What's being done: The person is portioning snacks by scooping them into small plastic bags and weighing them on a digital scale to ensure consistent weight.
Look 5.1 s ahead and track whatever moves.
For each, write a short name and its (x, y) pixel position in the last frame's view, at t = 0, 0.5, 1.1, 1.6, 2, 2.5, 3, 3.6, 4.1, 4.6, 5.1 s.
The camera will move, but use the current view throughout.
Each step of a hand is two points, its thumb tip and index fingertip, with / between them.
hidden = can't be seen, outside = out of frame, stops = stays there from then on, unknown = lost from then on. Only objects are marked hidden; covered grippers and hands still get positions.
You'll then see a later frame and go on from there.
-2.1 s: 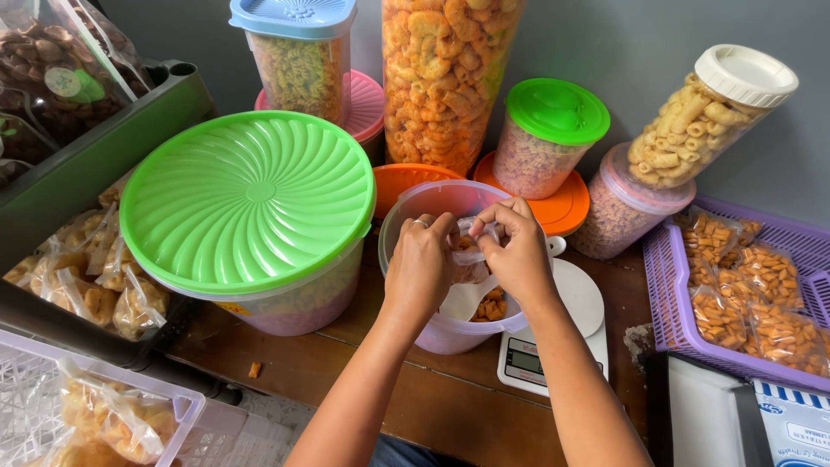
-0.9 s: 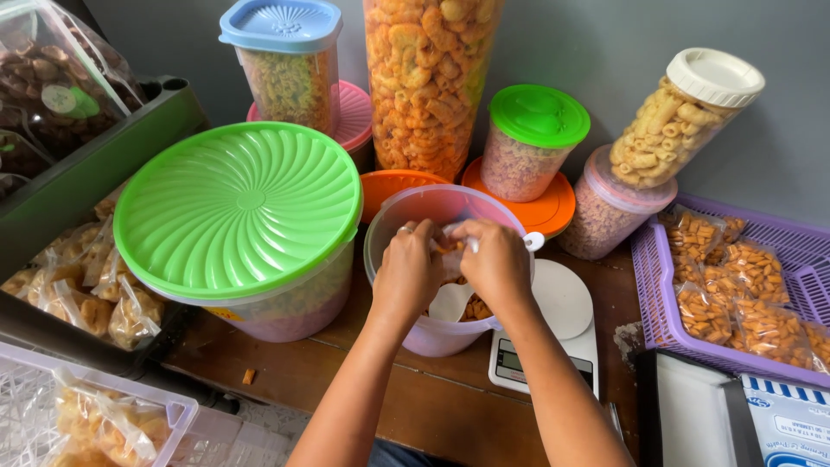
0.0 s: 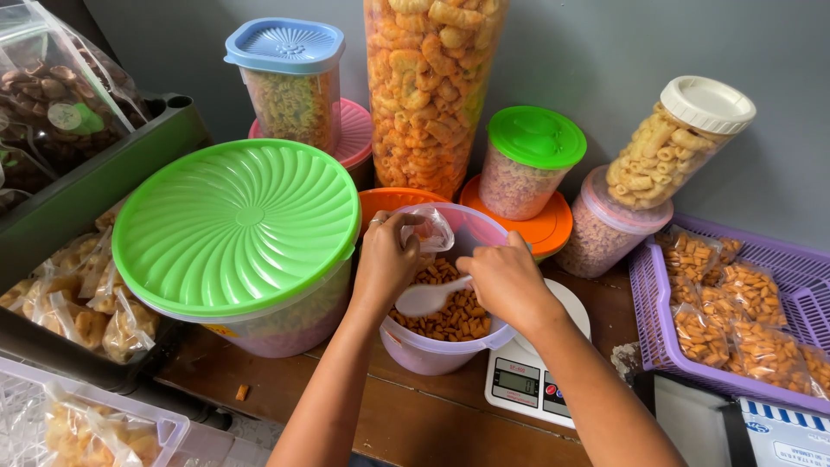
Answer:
white plastic scoop: (438, 293) (450, 306) (455, 322) (456, 311) (505, 243) (469, 224) (473, 203) (426, 216) (426, 216) (488, 288) (477, 285)
small clear bag of orange snacks: (427, 239) (430, 250) (432, 261) (430, 256) (430, 254) (425, 265) (429, 253) (428, 263) (438, 265) (429, 242) (428, 242)
left hand: (414, 243)/(425, 224) (415, 246)/(435, 232) (415, 248)/(441, 253) (413, 247)/(437, 237) (421, 247)/(437, 231) (431, 248)/(430, 223) (428, 245)/(433, 219) (434, 246)/(432, 224) (424, 253)/(449, 243) (410, 240)/(428, 223) (408, 240)/(427, 220)
right hand: (475, 280)/(467, 277) (487, 291)/(482, 293) (477, 310)/(469, 309) (487, 295)/(482, 291) (561, 234)/(551, 236) (502, 245)/(500, 223) (491, 243)/(512, 219) (458, 244)/(466, 223) (460, 248)/(465, 222) (547, 278)/(515, 278) (504, 274)/(492, 278)

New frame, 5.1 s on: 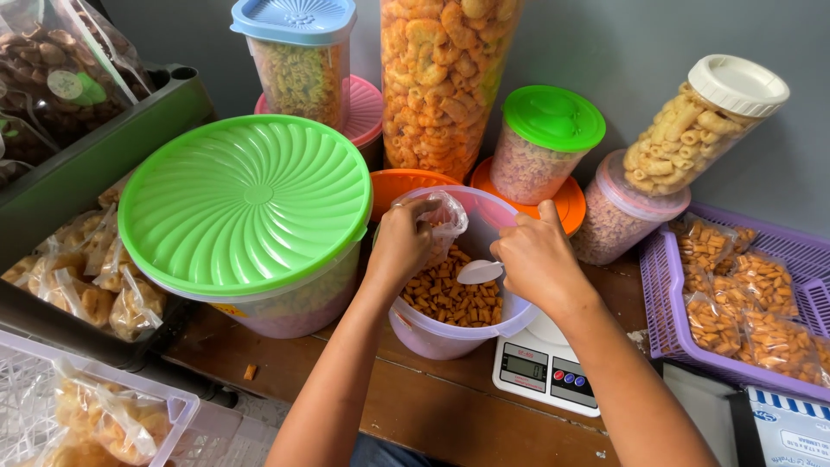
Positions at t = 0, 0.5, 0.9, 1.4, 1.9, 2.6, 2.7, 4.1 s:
white plastic scoop: (490, 271) (488, 272) (490, 294) (453, 265) (461, 306) (466, 309) (465, 310) (522, 194)
left hand: (422, 223)/(441, 204) (421, 222)/(437, 200) (420, 221)/(438, 197) (420, 221)/(437, 194) (419, 218)/(436, 191) (423, 220)/(439, 197) (422, 220)/(439, 197) (440, 230)/(446, 197)
right hand: (519, 260)/(505, 264) (516, 263)/(503, 266) (520, 281)/(504, 282) (503, 256)/(483, 260) (506, 280)/(484, 292) (506, 291)/(484, 297) (498, 290)/(478, 293) (578, 208)/(562, 193)

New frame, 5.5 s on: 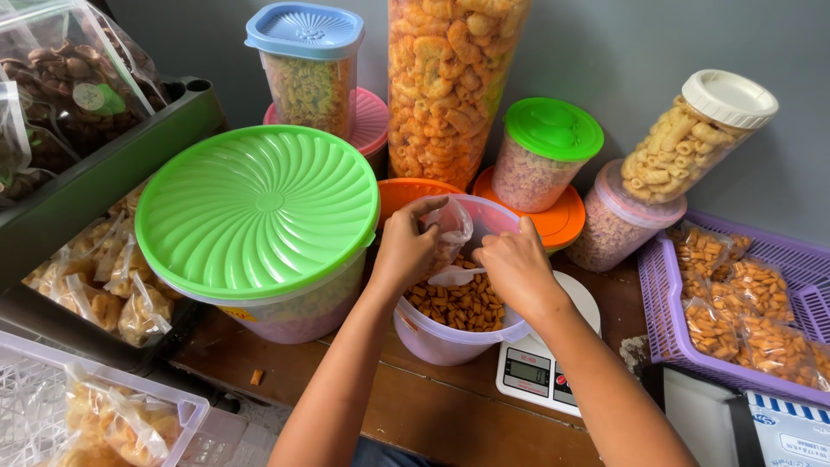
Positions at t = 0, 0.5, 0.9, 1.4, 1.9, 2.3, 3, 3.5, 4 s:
white plastic scoop: (460, 275) (471, 318) (489, 291) (506, 212) (502, 210) (477, 295) (469, 299) stops
small clear bag of orange snacks: (446, 236) (449, 240) (449, 241) (444, 246) (444, 245) (445, 244) (443, 246) (449, 247) (471, 231)
left hand: (435, 225)/(445, 198) (432, 234)/(448, 217) (436, 237)/(449, 212) (451, 235)/(452, 210) (448, 238)/(446, 210) (450, 227)/(446, 200) (453, 229)/(452, 204) (443, 226)/(462, 208) (488, 262)/(433, 168)
right hand: (496, 263)/(487, 267) (499, 306)/(493, 301) (535, 279)/(522, 264) (544, 234)/(554, 225) (544, 242)/(543, 230) (516, 253)/(514, 240) (494, 256)/(474, 225) (473, 226)/(473, 231) (509, 213)/(510, 206)

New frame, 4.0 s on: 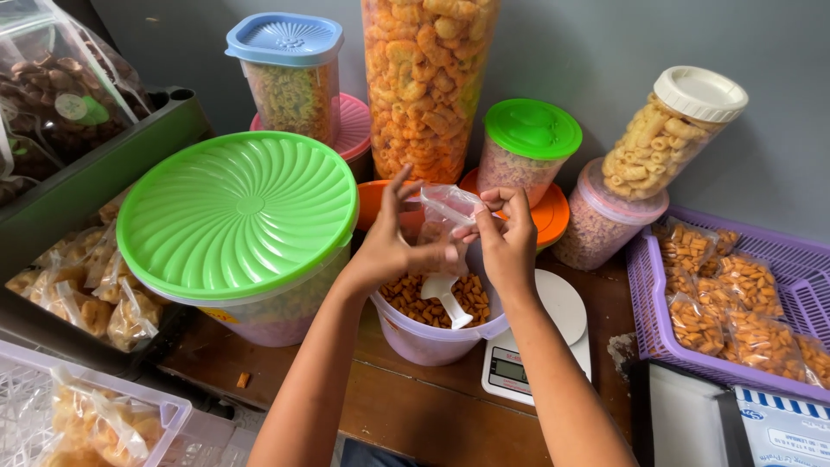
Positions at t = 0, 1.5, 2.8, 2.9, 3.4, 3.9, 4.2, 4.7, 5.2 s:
small clear bag of orange snacks: (446, 227) (423, 253) (438, 240) (436, 241) (427, 254) (433, 254) (433, 251) (427, 251) (484, 230)
left hand: (461, 257)/(407, 166) (440, 232)/(409, 182) (423, 210)/(417, 215) (424, 211)/(425, 206) (425, 214)/(415, 199) (446, 254)/(440, 231) (453, 238)/(431, 242) (421, 201)/(446, 207) (462, 293)/(451, 247)
right hand: (483, 208)/(484, 202) (452, 238)/(456, 227) (476, 205)/(474, 208) (474, 207)/(475, 212) (436, 237)/(442, 233) (526, 202)/(532, 200) (480, 218)/(480, 210) (424, 255)/(436, 221) (493, 202)/(490, 214)

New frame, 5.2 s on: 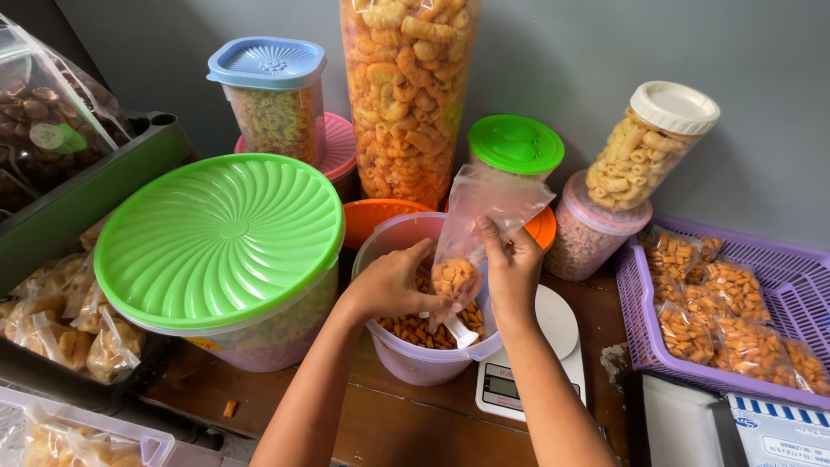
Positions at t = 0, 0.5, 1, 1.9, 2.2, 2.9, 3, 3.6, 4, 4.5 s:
small clear bag of orange snacks: (472, 244) (464, 230) (464, 234) (533, 303) (600, 339) (543, 313) (551, 318) stops
left hand: (452, 308)/(440, 262) (457, 296)/(439, 251) (454, 274)/(446, 241) (526, 307)/(504, 256) (598, 373)/(562, 303) (530, 332)/(516, 297) (528, 337)/(524, 299) (500, 397)/(518, 390) (499, 397)/(517, 392) (543, 349)/(540, 313)
right hand: (480, 215)/(477, 228) (504, 175)/(506, 178) (520, 235)/(453, 220) (547, 383)/(525, 302) (615, 365)/(611, 343) (551, 336)/(566, 335) (571, 343)/(582, 333) (595, 406)/(579, 384) (590, 402)/(573, 387) (589, 355)/(592, 340)

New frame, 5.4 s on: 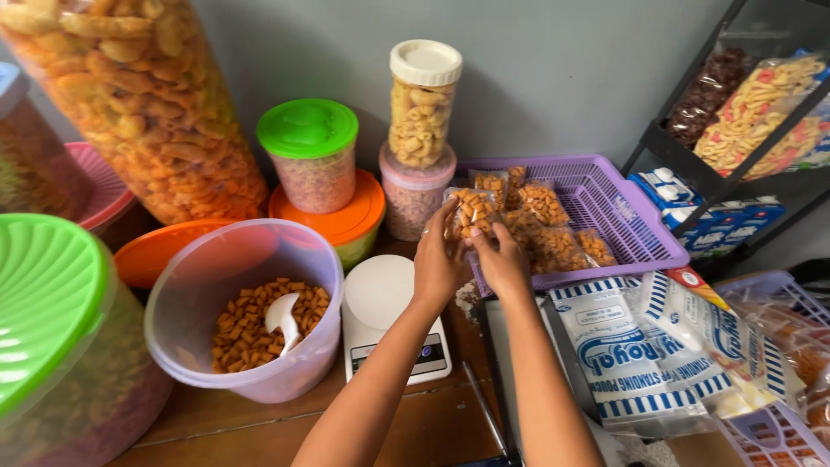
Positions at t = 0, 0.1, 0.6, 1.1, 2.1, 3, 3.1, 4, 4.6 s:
small clear bag of orange snacks: (473, 214) (496, 212) (533, 180) (516, 183) (520, 189) stops
empty clear plastic bag: hidden hidden hidden hidden (531, 368) (453, 369) (438, 374) (385, 378) (384, 391)
left hand: (470, 239)/(455, 197) (497, 238)/(481, 194) (522, 211)/(527, 183) (520, 216)/(515, 189) (490, 361)/(506, 356) (379, 338)/(388, 343) (353, 359)/(361, 368) (381, 367)/(374, 377) (389, 376)/(367, 356)
right hand: (474, 228)/(491, 227) (499, 226)/(515, 224) (544, 197)/(545, 194) (539, 204)/(525, 197) (536, 373)/(533, 371) (489, 387)/(477, 336) (503, 382)/(494, 341) (411, 377)/(410, 384) (413, 377)/(404, 386)

